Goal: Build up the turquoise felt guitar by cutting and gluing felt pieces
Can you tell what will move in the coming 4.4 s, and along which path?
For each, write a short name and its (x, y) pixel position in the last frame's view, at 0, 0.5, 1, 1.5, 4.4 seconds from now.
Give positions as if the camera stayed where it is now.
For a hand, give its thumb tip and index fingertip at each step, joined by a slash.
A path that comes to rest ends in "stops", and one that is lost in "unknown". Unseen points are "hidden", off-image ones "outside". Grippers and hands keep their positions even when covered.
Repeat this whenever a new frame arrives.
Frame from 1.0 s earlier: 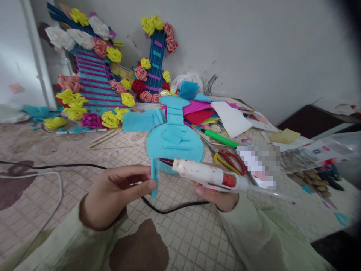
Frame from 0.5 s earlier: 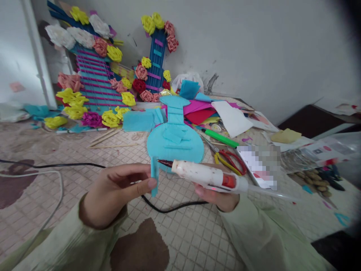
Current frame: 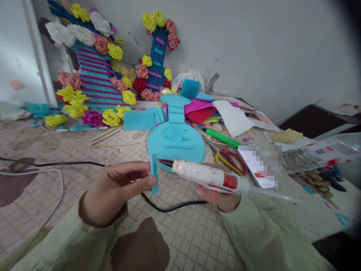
white hot glue gun: (204, 175) (203, 175) (201, 177) (199, 178) (195, 186)
rolled turquoise felt strip: (155, 175) (153, 173) (152, 171) (151, 169) (141, 158)
left hand: (156, 180)/(156, 171) (156, 179)/(155, 173) (157, 177)/(155, 169) (156, 175)/(153, 166) (148, 165)/(140, 152)
right hand: (196, 190)/(210, 192) (196, 191)/(212, 193) (194, 193)/(210, 195) (193, 195)/(209, 196) (190, 200)/(198, 202)

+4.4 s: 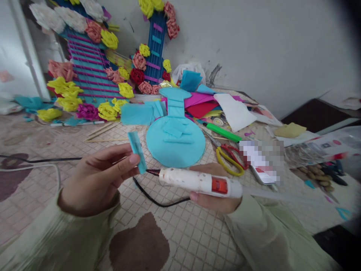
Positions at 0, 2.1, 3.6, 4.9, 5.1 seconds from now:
white hot glue gun: (195, 181) (40, 142) stops
rolled turquoise felt strip: (137, 153) (33, 228) (155, 157) stops
left hand: (144, 160)/(136, 147) (62, 224)/(42, 211) (158, 163)/(150, 154) (159, 162)/(149, 159) (160, 166)/(149, 160)
right hand: (189, 196)/(198, 198) (104, 150)/(105, 150) (165, 187)/(154, 158) (170, 197)/(155, 160) (168, 194)/(155, 160)

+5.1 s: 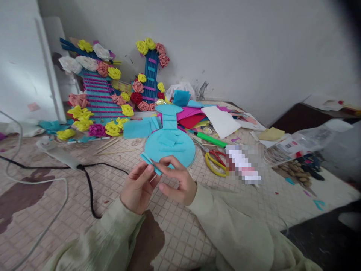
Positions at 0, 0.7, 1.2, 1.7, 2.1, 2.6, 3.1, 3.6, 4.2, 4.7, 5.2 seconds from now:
rolled turquoise felt strip: (151, 164) (150, 164) (151, 165) (154, 168) (155, 170) (157, 177) (157, 177) (160, 176) (161, 175) (158, 179) (152, 178)
left hand: (154, 168)/(147, 165) (154, 168)/(147, 164) (154, 167)/(148, 166) (157, 171)/(152, 168) (160, 175)/(154, 170) (162, 181)/(158, 175) (159, 181)/(158, 176) (155, 182)/(153, 176) (152, 180)/(149, 175) (157, 185)/(154, 179) (152, 180)/(152, 178)
right hand: (160, 188)/(150, 164) (161, 186)/(153, 162) (158, 182)/(153, 165) (157, 185)/(156, 169) (161, 178)/(159, 172) (163, 181)/(162, 175) (165, 181)/(164, 177) (167, 180)/(167, 177) (169, 178)/(169, 176) (167, 183)/(165, 180) (173, 171)/(168, 176)

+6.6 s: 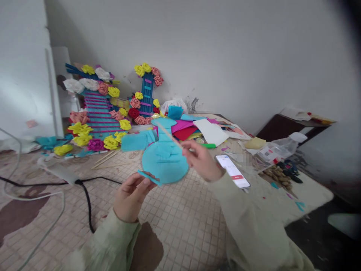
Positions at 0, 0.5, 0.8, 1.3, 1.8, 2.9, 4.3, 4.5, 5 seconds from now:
thin wooden stick: (172, 139) (152, 173) (152, 174) (152, 174) (152, 176) (152, 176) (153, 172) (153, 175) (153, 175)
left hand: (151, 181)/(147, 176) (146, 177)/(139, 174) (146, 176)/(141, 174) (147, 176)/(143, 174) stops
right hand: (185, 148)/(180, 145) (163, 181)/(159, 179) (163, 182)/(158, 181) (163, 184)/(159, 183) (163, 187)/(159, 187) (165, 187)/(160, 186) (167, 185)/(163, 183) (167, 187)/(162, 185) (165, 189)/(163, 189)

